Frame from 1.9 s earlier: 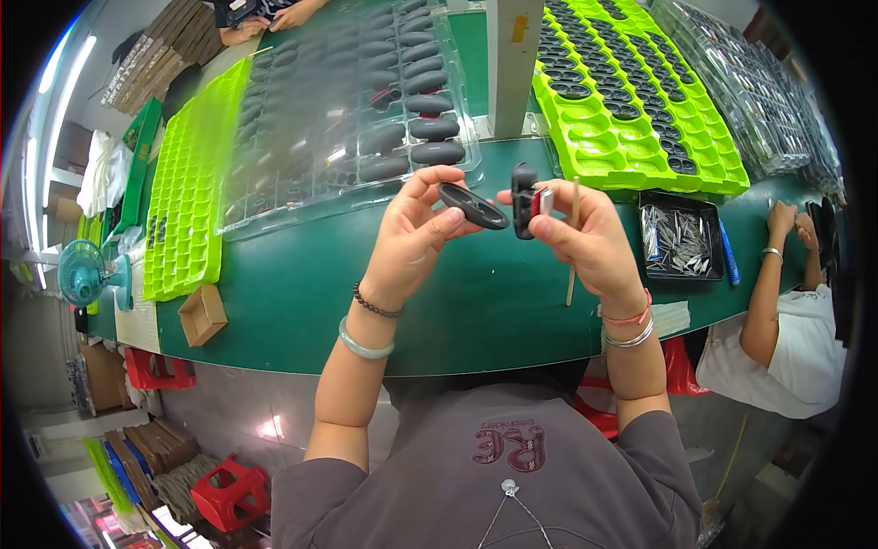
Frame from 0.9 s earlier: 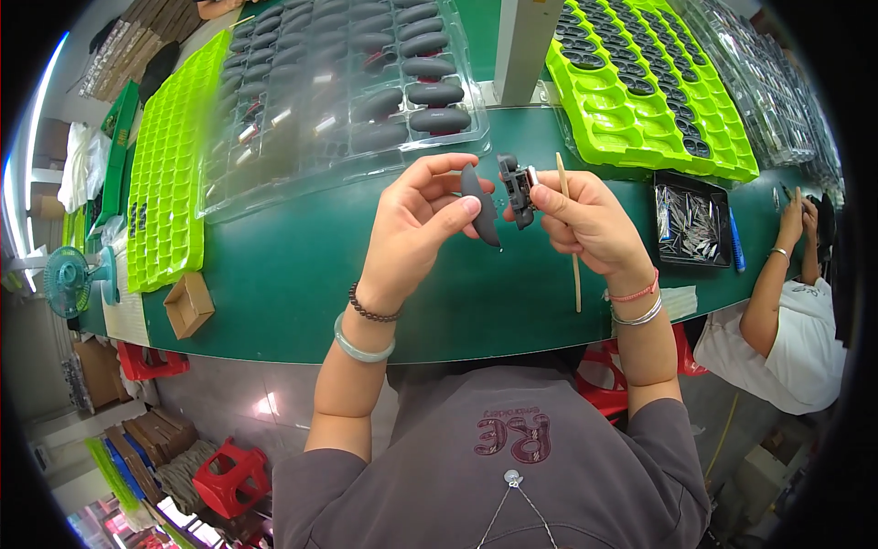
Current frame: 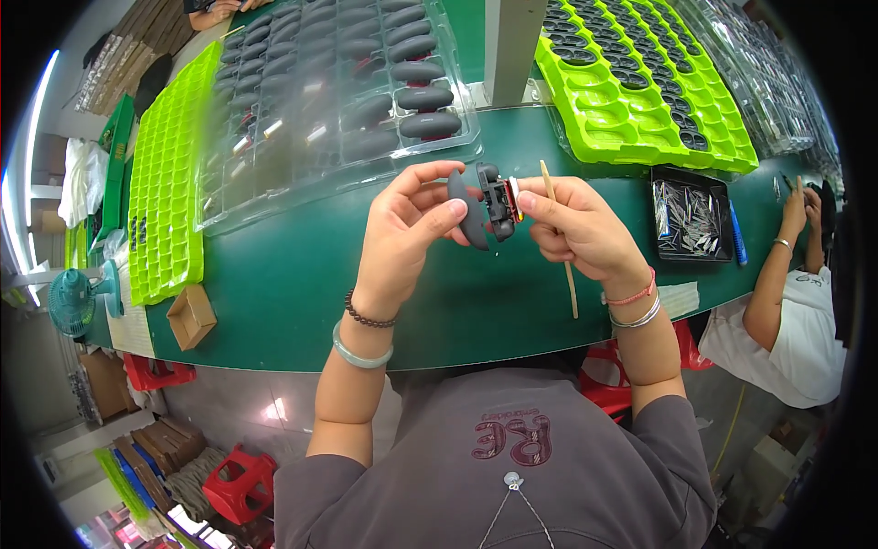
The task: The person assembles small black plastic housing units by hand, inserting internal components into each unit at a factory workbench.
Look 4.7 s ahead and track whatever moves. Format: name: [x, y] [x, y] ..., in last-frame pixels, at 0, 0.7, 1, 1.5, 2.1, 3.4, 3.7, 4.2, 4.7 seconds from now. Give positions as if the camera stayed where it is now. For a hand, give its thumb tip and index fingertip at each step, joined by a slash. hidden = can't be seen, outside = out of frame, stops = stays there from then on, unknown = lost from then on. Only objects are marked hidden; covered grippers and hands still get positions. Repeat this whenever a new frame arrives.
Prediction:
dark grey oval case lid: [466, 210] [470, 214] [472, 212] [473, 214] [472, 211] [477, 221] [497, 220] [492, 223] [490, 222]
black inner housing with battery: [497, 202] [498, 206] [500, 205] [500, 207] [498, 206] [501, 217] [516, 215] [509, 219] [507, 222]
left hand: [463, 201]/[459, 166] [463, 206]/[464, 169] [464, 205]/[465, 169] [469, 205]/[465, 170] [471, 205]/[465, 168] [474, 212]/[474, 176] [491, 216]/[494, 177] [487, 222]/[489, 181] [485, 224]/[488, 176]
right hand: [522, 194]/[492, 197] [523, 197]/[492, 201] [524, 197]/[492, 199] [523, 198]/[492, 199] [520, 204]/[492, 208] [518, 215]/[496, 222] [531, 217]/[505, 212] [521, 223]/[500, 220] [518, 225]/[496, 216]

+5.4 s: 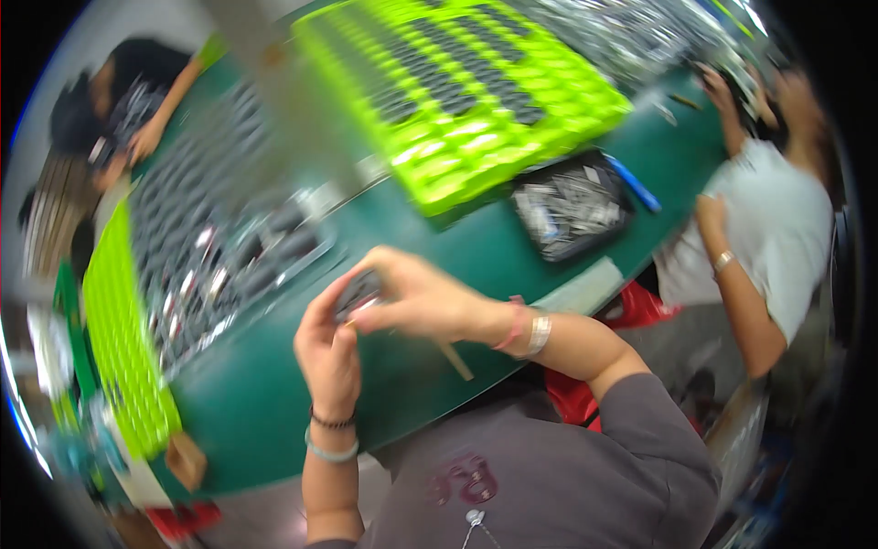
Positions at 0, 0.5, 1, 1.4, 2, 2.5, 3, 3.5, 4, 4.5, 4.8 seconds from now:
dark grey oval case lid: [354, 290] [345, 295] [336, 294] [352, 302] [357, 295] [337, 301] [335, 305] [334, 306] [338, 304] [343, 301] [347, 301]
black inner housing with battery: [361, 302] [336, 311] [326, 312] [339, 317] [348, 310] [338, 318] [337, 321] [336, 322] [339, 321] [345, 316] [349, 316]
thin wooden stick: [434, 336] [418, 320] [458, 314] [609, 227] [603, 212] [459, 270] [424, 291] [425, 302] [431, 296] [424, 275] [447, 279]
small metal hinge pin: hidden hidden hidden hidden hidden [371, 295] [344, 305] [344, 307] [347, 303] [363, 297] [367, 296]
left hand: [343, 328]/[340, 277] [326, 326]/[319, 286] [319, 318]/[314, 276] [333, 326]/[329, 286] [348, 318]/[338, 279] [336, 338]/[325, 285] [343, 343]/[331, 286] [346, 343]/[329, 287] [353, 340]/[331, 287] [362, 336]/[337, 285] [365, 336]/[340, 286]
right hand: [356, 319]/[347, 283] [339, 326]/[338, 298] [386, 332]/[375, 273] [560, 214]/[566, 205] [564, 200]/[564, 191] [386, 286]/[377, 280] [360, 299]/[356, 291] [369, 309]/[359, 301] [369, 299]/[356, 298] [378, 289]/[359, 255] [407, 281]/[388, 275]

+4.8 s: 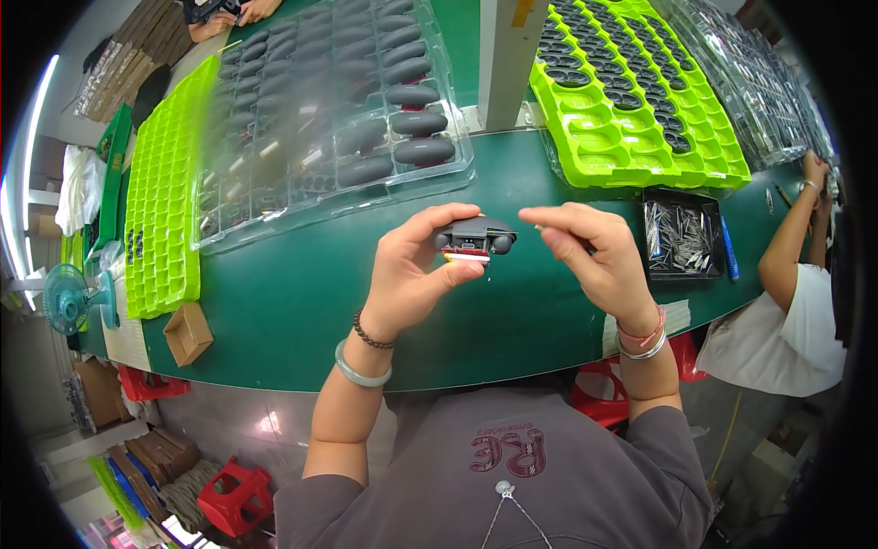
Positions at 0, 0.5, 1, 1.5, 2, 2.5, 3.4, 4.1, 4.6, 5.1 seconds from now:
dark grey oval case lid: [477, 226] [483, 230] [485, 232] [488, 237] [489, 240] [485, 237] [488, 236] [490, 245] [493, 238] [489, 235]
black inner housing with battery: [472, 243] [478, 247] [480, 249] [481, 253] [486, 256] [482, 254] [480, 252] [485, 261] [487, 254] [482, 251]
thin wooden stick: [587, 248] [582, 256] [585, 258] [586, 267] [579, 266] [580, 254] [589, 256] [595, 267] [589, 261] [593, 257]
left hand: [483, 270]/[473, 209] [489, 273]/[482, 213] [490, 272]/[485, 218] [493, 276]/[489, 225] [497, 276]/[491, 225] [495, 277]/[488, 223] [493, 279]/[485, 214] [499, 286]/[493, 229] [502, 278]/[492, 218] [494, 275]/[484, 212]
right hand: [547, 233]/[531, 219] [538, 249]/[525, 232] [538, 246]/[522, 231] [535, 252]/[518, 238] [522, 254]/[521, 243] [530, 251]/[528, 239] [547, 250]/[543, 234] [546, 263]/[537, 250] [543, 254]/[534, 240] [550, 258]/[541, 242]

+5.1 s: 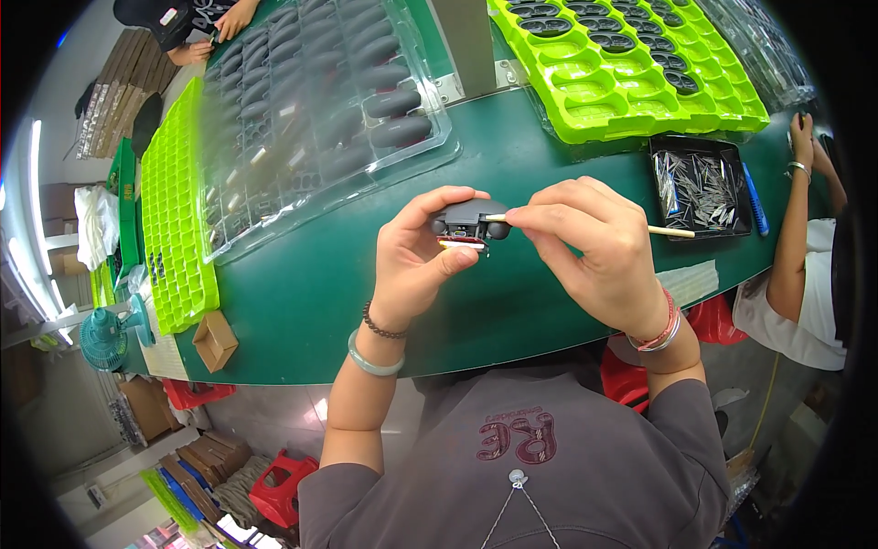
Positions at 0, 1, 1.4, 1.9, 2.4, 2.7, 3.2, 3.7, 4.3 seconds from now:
black inner housing with battery: [465, 229] [471, 236] [471, 244] [475, 243] [476, 242] [462, 237] [468, 239] stops
thin wooden stick: [589, 224] [594, 224] [583, 243] [583, 238] [583, 236] [579, 231] [590, 229] [594, 233] [575, 239]
left hand: [478, 254]/[466, 187] [485, 260]/[473, 195] [470, 262]/[471, 192] [476, 263]/[477, 192] [493, 273]/[480, 197] [485, 266]/[459, 191] [493, 269]/[464, 192] [500, 271]/[475, 200] [480, 273]/[465, 193]
right hand: [541, 229]/[524, 213] [543, 225]/[531, 205] [516, 252]/[492, 205] [515, 245]/[489, 208] [520, 236]/[490, 205] [526, 234]/[516, 191] [525, 230]/[526, 220] [528, 232]/[525, 224] [511, 251]/[481, 209]

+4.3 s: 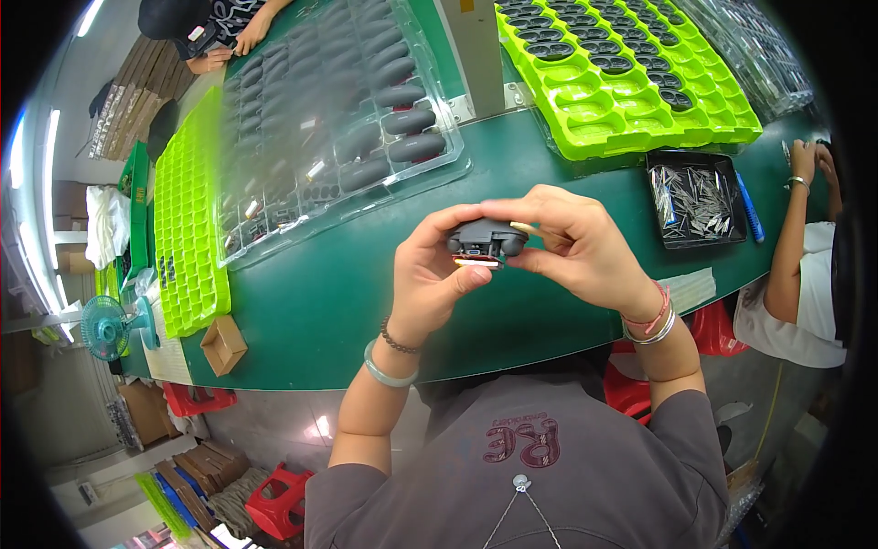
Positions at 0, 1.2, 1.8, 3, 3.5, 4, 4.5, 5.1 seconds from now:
dark grey oval case lid: [486, 231] [509, 208] [360, 110] [353, 115] stops
black inner housing with battery: [480, 250] [486, 220] [356, 120] hidden hidden hidden hidden hidden
thin wooden stick: [576, 244] [561, 225] [583, 207] [600, 226] [616, 215] [638, 219] [668, 193] [582, 240]
black inner housing with battery: hidden [355, 96] [355, 96] [497, 214] [551, 172] [600, 181] [645, 116] [525, 202]
dark grey oval case lid: [551, 52] [551, 52] [551, 52] [551, 52] [551, 52] hidden hidden [474, 205]
left hand: [489, 276]/[476, 204] [496, 234]/[473, 187] [356, 120]/[345, 101] [476, 241]/[501, 235] [526, 149]/[542, 136] [595, 78]/[589, 70] [570, 120]/[571, 106] [456, 201]/[454, 163]
right hand: [518, 257]/[491, 217] [519, 246]/[499, 183] [533, 207]/[529, 172] [545, 206]/[525, 180] [575, 171]/[539, 154] [640, 169]/[567, 165] [663, 127]/[631, 118] [539, 209]/[516, 192]

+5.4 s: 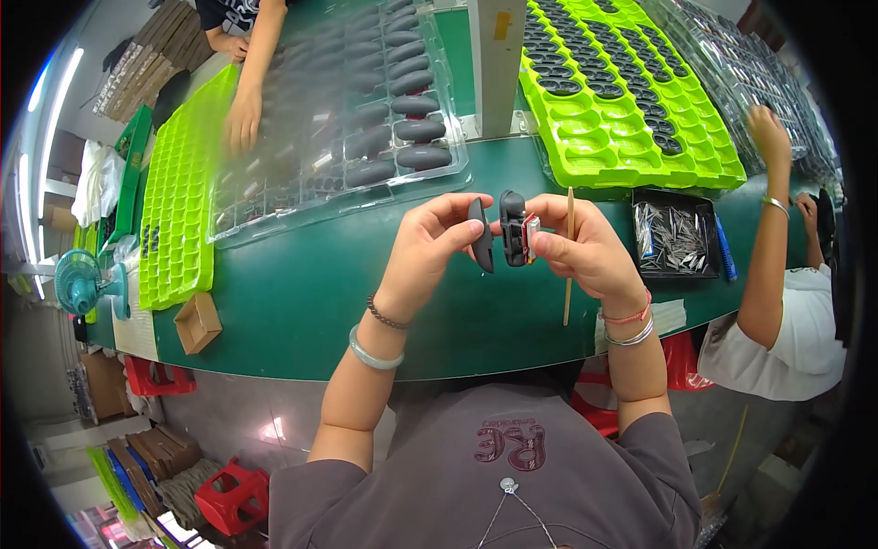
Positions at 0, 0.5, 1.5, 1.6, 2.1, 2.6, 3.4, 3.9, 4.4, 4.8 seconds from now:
thin wooden stick: [568, 257] [567, 252] [553, 261] [553, 260] [551, 261] [553, 266] [543, 279] [708, 266] [704, 261] [643, 274]
black inner housing with battery: [517, 228] [518, 224] [507, 233] [508, 233] [508, 234] [506, 240] [507, 232] [480, 245] [479, 242] [492, 252]
dark grey oval case lid: [480, 236] [480, 241] [474, 236] [474, 237] [477, 239] [485, 240] [508, 216] [501, 235] [498, 231] [507, 237]
small metal hinge pin: hidden hidden hidden hidden hidden hidden hidden hidden [664, 219] [576, 237]
left hand: [481, 223]/[487, 200] [483, 227]/[489, 206] [474, 228]/[476, 197] [474, 227]/[477, 198] [474, 229]/[482, 202] [484, 234]/[490, 207] [508, 251]/[499, 200] [481, 247]/[487, 215] [480, 246]/[486, 214] [498, 271]/[496, 214]
right hand: [529, 235]/[512, 218] [529, 231]/[512, 215] [522, 221]/[498, 236] [523, 223]/[499, 238] [522, 224]/[500, 235] [517, 232]/[508, 257] [502, 234]/[512, 211] [672, 232]/[676, 221] [668, 225]/[672, 222] [596, 251]/[595, 237]

